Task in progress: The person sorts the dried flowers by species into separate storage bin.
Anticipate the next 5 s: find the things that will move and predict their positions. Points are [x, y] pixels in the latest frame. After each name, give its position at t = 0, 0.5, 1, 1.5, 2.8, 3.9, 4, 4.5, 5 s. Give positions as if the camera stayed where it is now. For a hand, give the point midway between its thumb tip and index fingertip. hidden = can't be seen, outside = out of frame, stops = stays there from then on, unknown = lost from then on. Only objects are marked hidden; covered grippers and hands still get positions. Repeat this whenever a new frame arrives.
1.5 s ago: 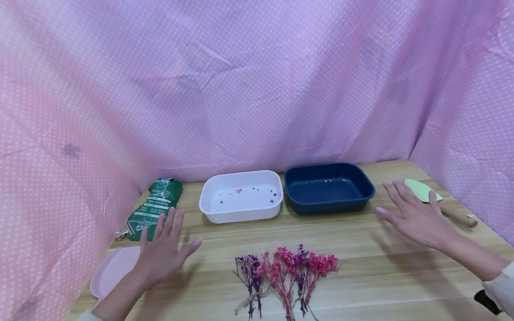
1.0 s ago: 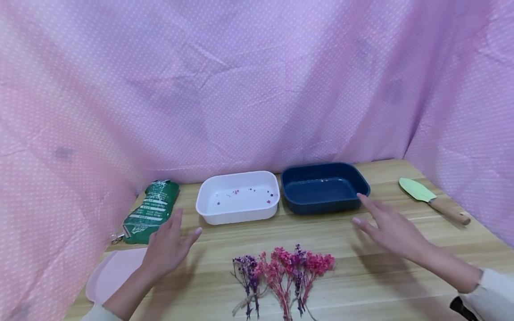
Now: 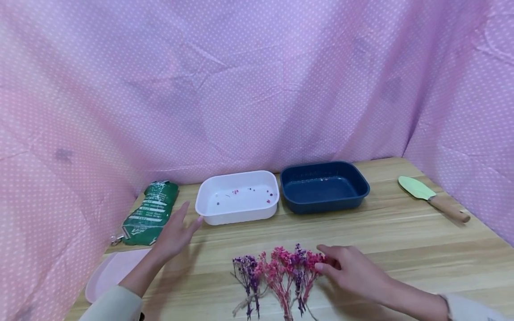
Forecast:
bright pink dried flower sprig: [313, 265] [314, 269] [320, 260] [319, 226] [262, 177] [245, 200] stops
right hand: [313, 261] [310, 275] [320, 262] [323, 232] [264, 178] [254, 178] [256, 178] [285, 197] [300, 218]

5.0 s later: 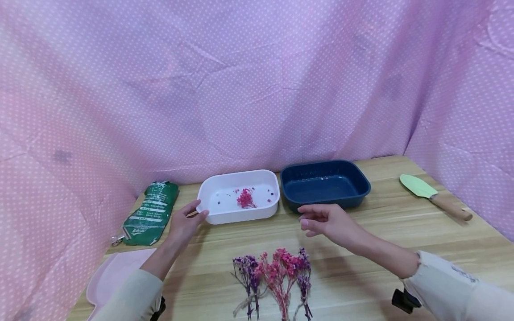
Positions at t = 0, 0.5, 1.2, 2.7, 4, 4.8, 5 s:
long bright pink dried flower sprig: [284, 266] [284, 266] [284, 260] [277, 260] [262, 264] [266, 252] [265, 251]
light pink dried flower bunch: [271, 277] [271, 277] [271, 277] [265, 278] [265, 283] [271, 262] [272, 265]
right hand: [299, 218] [288, 246] [278, 294] [277, 282] [280, 276] [283, 273] [284, 270]

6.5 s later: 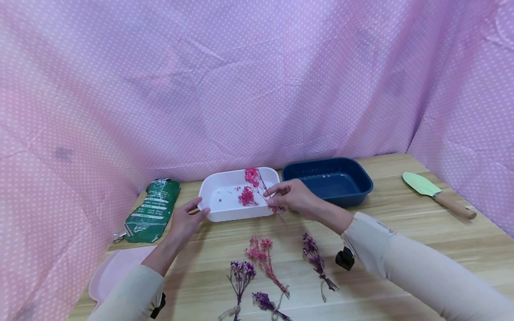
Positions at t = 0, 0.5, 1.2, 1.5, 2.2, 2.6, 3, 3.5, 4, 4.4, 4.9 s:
long bright pink dried flower sprig: [257, 183] [257, 164] [254, 188] stops
light pink dried flower bunch: [264, 259] [264, 259] [264, 259] [264, 259] [264, 259] [264, 259] [264, 259] [262, 259] [260, 257] [260, 242] [260, 219]
right hand: [264, 201] [260, 179] [259, 178] [260, 186] [281, 218] [279, 235] [272, 257] [267, 286] [280, 278] [271, 255] [268, 233]

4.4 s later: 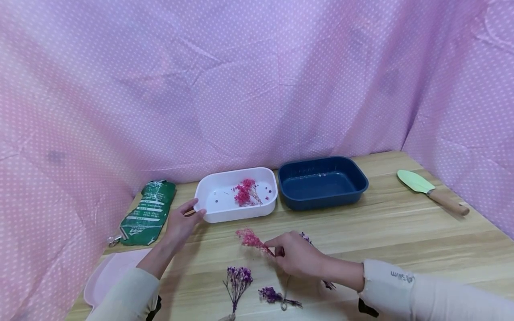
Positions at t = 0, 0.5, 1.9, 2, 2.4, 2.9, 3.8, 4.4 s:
light pink dried flower bunch: [256, 243] [256, 219] [251, 172] [251, 171] [249, 179] [246, 186] stops
left hand: [196, 205] [196, 205] [196, 205] [196, 205] [197, 205] [197, 205] [195, 205] [185, 222]
right hand: [267, 255] [265, 233] [254, 182] [254, 180] [253, 178] [276, 177] [335, 203] [361, 197]

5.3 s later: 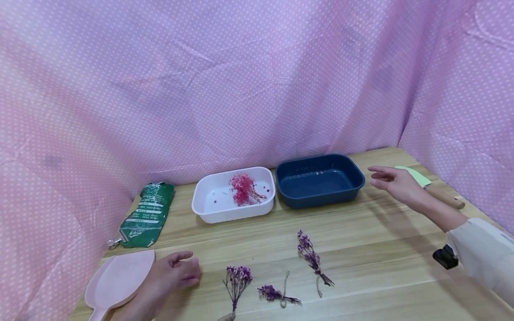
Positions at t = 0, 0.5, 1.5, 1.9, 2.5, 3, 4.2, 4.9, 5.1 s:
fanned purple dried flower bunch: [236, 284] [236, 284] [236, 284] [236, 284] [242, 284] [239, 284] [243, 233] [262, 205] [270, 197]
left hand: [191, 260] [191, 267] [198, 270] [213, 279] [235, 302] [228, 303] [240, 239] [261, 213] [269, 203]
right hand: [371, 174] [362, 178] stops

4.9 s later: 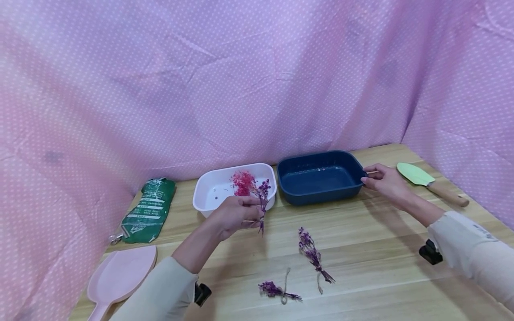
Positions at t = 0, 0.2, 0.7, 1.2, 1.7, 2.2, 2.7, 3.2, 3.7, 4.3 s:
fanned purple dried flower bunch: [263, 202] [271, 194] [284, 173] [292, 165] [301, 177] [294, 182] stops
small purple dried flower bunch: [276, 291] [276, 291] [276, 291] [276, 291] [276, 291] [276, 291] [276, 291] [276, 291] [276, 291] [278, 276]
left hand: [262, 210] [270, 201] [287, 185] [297, 174] [295, 164] [281, 179] [251, 215] [256, 245] [283, 288] [280, 283]

